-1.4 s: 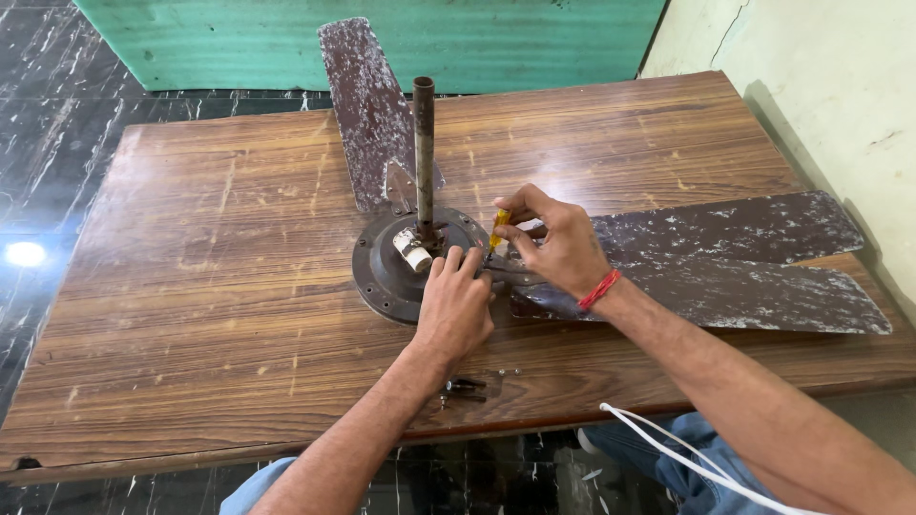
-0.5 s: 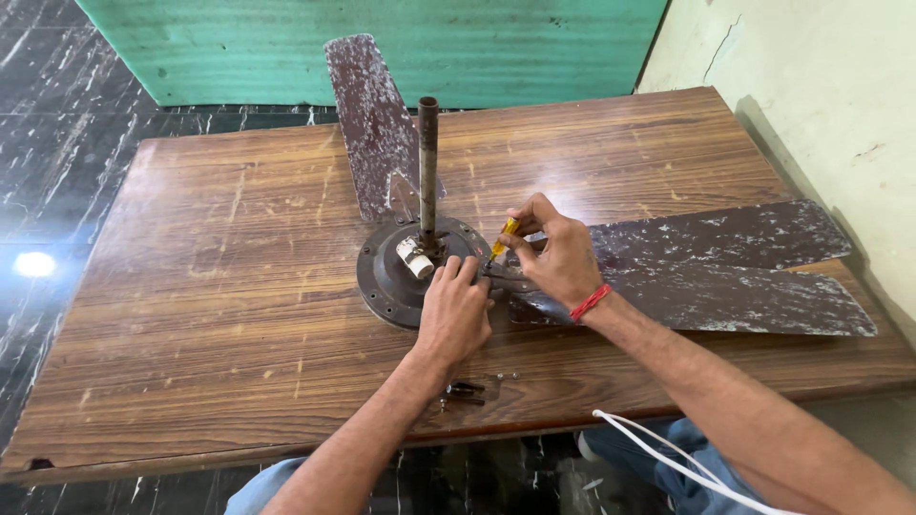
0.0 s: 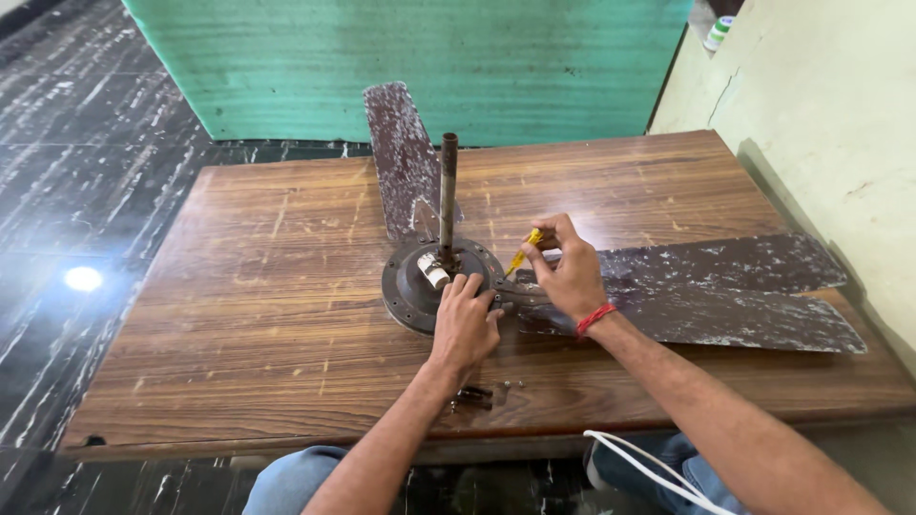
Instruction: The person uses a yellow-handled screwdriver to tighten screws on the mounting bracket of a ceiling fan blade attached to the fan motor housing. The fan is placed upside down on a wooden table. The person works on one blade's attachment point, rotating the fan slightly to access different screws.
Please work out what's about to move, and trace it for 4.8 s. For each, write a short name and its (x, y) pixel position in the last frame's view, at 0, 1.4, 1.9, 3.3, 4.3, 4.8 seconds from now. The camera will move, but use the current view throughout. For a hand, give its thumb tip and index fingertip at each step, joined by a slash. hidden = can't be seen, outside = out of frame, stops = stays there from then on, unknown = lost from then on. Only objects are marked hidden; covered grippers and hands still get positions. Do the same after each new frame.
yellow-handled screwdriver: (522, 253) hidden hidden hidden hidden (549, 246)
ceiling fan motor with downrod and blade: (444, 285) (444, 256) (456, 249) (464, 258) (433, 255) (433, 253)
paint-flecked brown fan blade with bracket: (691, 318) (644, 308) (640, 302) (662, 286) (658, 242) (656, 241)
left hand: (498, 315)/(494, 298) (479, 289)/(481, 273) (498, 285)/(499, 270) (507, 304)/(500, 288) (493, 294)/(493, 275) (491, 296)/(493, 274)
right hand: (524, 245)/(535, 225) (523, 300)/(530, 282) (541, 296)/(546, 276) (552, 274)/(541, 264) (507, 276)/(509, 243) (514, 274)/(514, 240)

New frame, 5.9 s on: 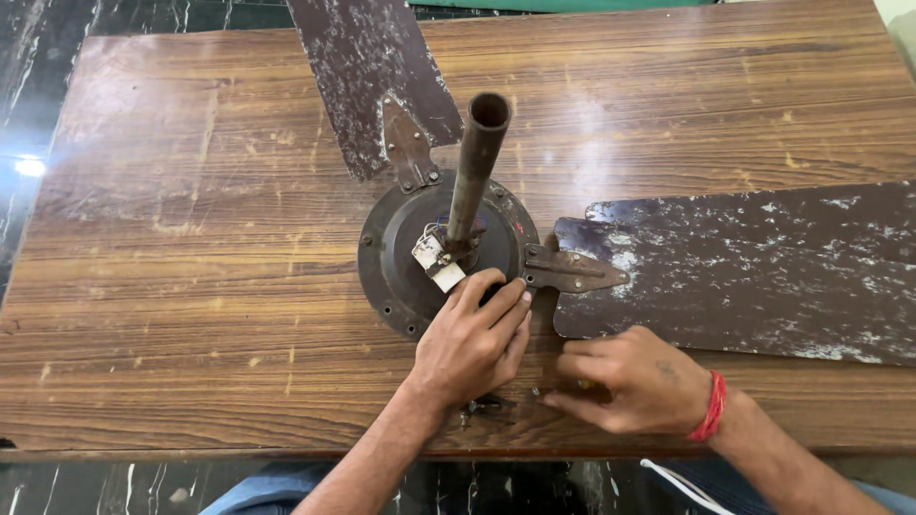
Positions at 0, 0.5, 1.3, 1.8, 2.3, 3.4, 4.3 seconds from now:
yellow-handled screwdriver: hidden (585, 382) (594, 280) (589, 284) (586, 289) (580, 294) (576, 296)
small metal screw: hidden (545, 395) (557, 261) (539, 269) (536, 276) (530, 282) (525, 281)
right hand: (560, 407)/(572, 383) (558, 407)/(560, 390) (558, 272)/(561, 247) (555, 285)/(542, 262) (548, 291)/(542, 267) (547, 294)/(543, 276) (538, 298)/(535, 277)

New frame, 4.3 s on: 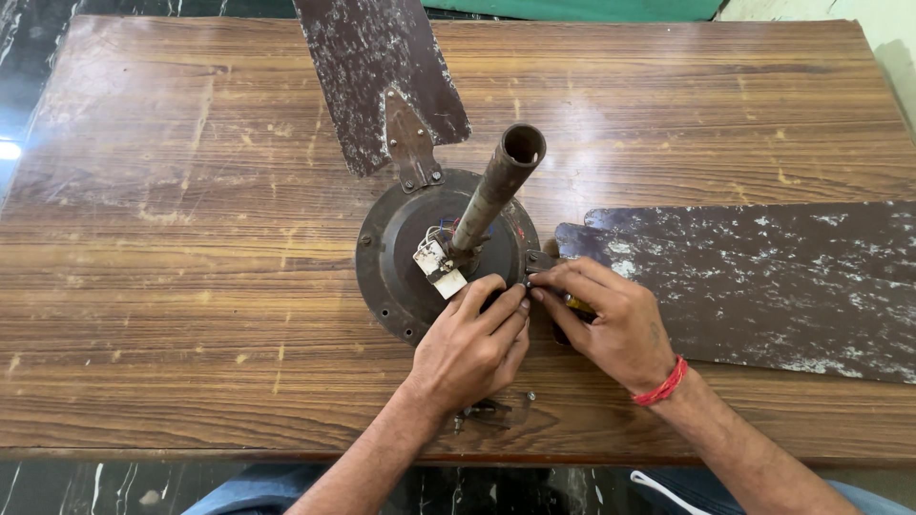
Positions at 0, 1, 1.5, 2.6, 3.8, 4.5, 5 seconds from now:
yellow-handled screwdriver: (577, 302) (574, 297) (573, 297) (573, 297) (583, 271) (567, 272) (560, 274)
right hand: (539, 302)/(537, 281) (537, 298)/(540, 279) (542, 296)/(542, 275) (537, 299)/(540, 280) (597, 265)/(607, 250) (579, 275)/(582, 258) (573, 276)/(572, 259)

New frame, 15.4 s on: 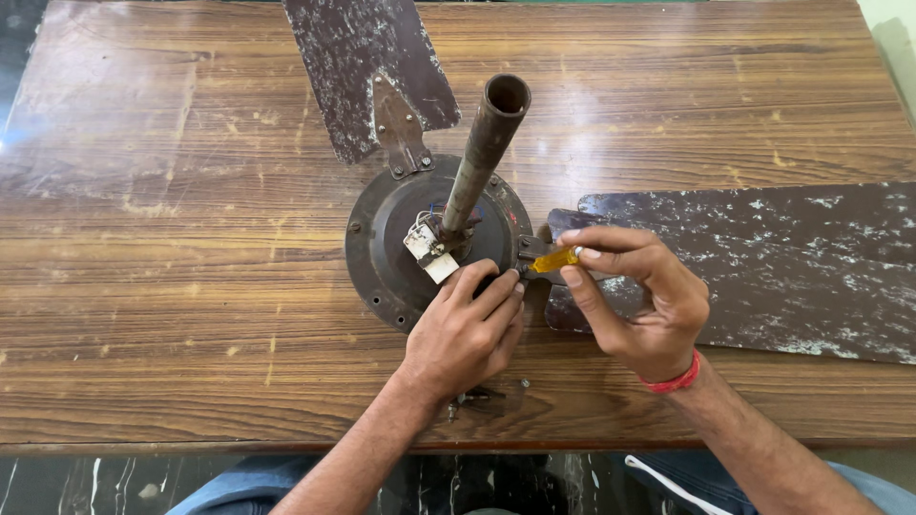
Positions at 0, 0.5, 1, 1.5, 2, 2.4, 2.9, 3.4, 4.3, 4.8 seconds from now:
ceiling fan motor with downrod and blade: (438, 246) (438, 246) (438, 246) (437, 246) (438, 245) (437, 245) (439, 245) (439, 244) (442, 267) (441, 271)
left hand: (514, 312)/(516, 286) (514, 313)/(516, 286) (513, 314)/(516, 286) (514, 313)/(516, 285) (514, 312)/(516, 285) (513, 312)/(515, 285) (512, 313)/(516, 286) (514, 314)/(517, 285) (517, 323)/(521, 301) (518, 323)/(516, 314)
right hand: (570, 271)/(592, 265) (568, 271)/(590, 265) (568, 270)/(589, 262) (571, 267)/(591, 262) (569, 267)/(590, 261) (571, 266)/(588, 255) (573, 266)/(591, 255) (565, 268)/(585, 257) (565, 243)/(576, 227) (557, 245)/(567, 224)

